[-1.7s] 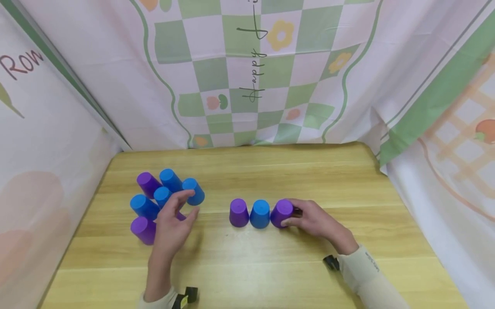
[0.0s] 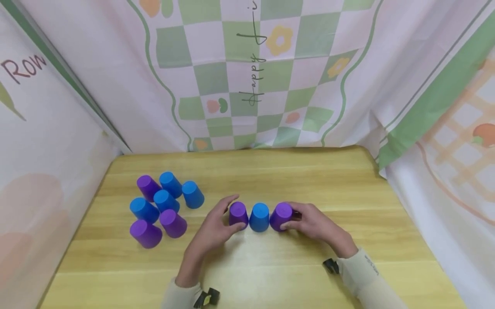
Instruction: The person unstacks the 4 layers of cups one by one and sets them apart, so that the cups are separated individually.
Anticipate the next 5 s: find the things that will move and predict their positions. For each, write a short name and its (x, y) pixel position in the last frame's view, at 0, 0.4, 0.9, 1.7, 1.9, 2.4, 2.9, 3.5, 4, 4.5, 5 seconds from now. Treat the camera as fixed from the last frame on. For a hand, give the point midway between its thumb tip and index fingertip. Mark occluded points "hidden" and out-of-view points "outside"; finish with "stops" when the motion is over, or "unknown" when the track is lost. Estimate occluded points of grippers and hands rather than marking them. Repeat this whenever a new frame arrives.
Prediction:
purple plastic cup: (238, 215) (239, 216) (238, 216) (232, 216) (222, 213) (206, 214) (199, 215) stops
left hand: (252, 209) (254, 210) (254, 210) (245, 209) (236, 207) (218, 206) (211, 207) stops

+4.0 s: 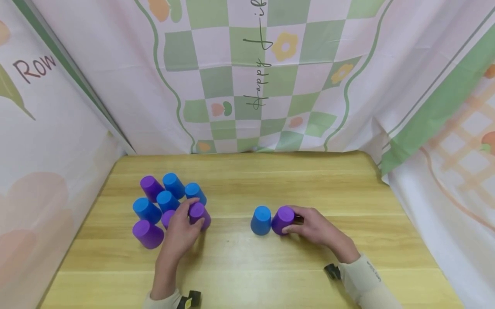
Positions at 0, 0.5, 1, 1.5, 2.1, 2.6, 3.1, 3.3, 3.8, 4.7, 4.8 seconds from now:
left hand: (211, 210) (210, 209) (210, 208) (210, 205) (212, 200) (234, 201) (256, 206) (263, 207) (277, 213) stops

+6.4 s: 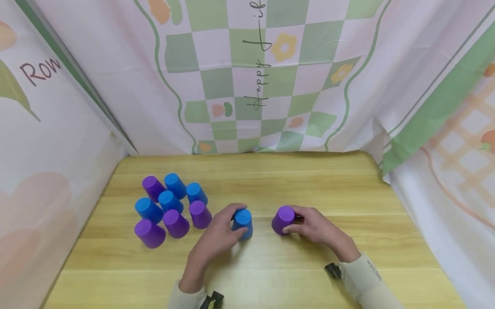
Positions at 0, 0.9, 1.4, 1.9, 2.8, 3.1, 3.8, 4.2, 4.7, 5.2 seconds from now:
blue plastic cup: (243, 223) (218, 234) (193, 241) (176, 246) stops
left hand: (256, 217) (231, 228) (206, 236) (189, 242) (185, 244) (186, 243) (188, 235) (191, 233) (211, 231) (248, 222)

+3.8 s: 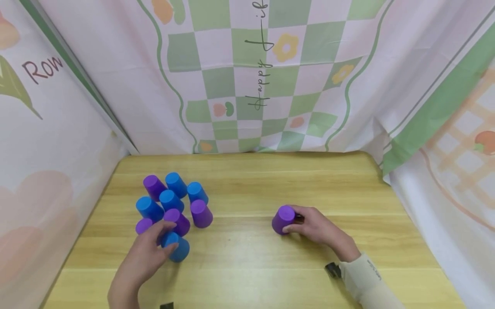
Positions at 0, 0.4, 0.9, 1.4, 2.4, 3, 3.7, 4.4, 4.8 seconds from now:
purple plastic cup: (284, 220) (284, 220) (284, 220) (284, 220) (284, 220) (285, 220) (285, 220) (278, 221) (262, 217)
left hand: (189, 234) (192, 232) (212, 230) (249, 221) (284, 210) (300, 212) (300, 217) (292, 217) (275, 211)
right hand: (291, 223) (291, 223) (292, 223) (295, 221) (308, 221) stops

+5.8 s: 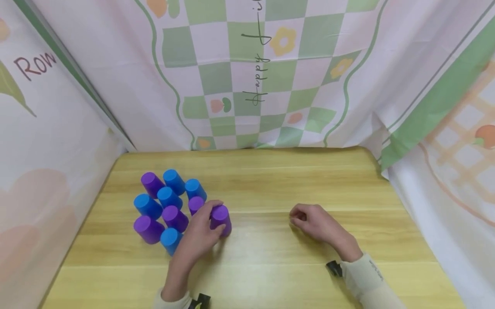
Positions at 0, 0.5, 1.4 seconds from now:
purple plastic cup: (221, 221) (209, 228) (204, 229)
left hand: (234, 214) (222, 220) (215, 224)

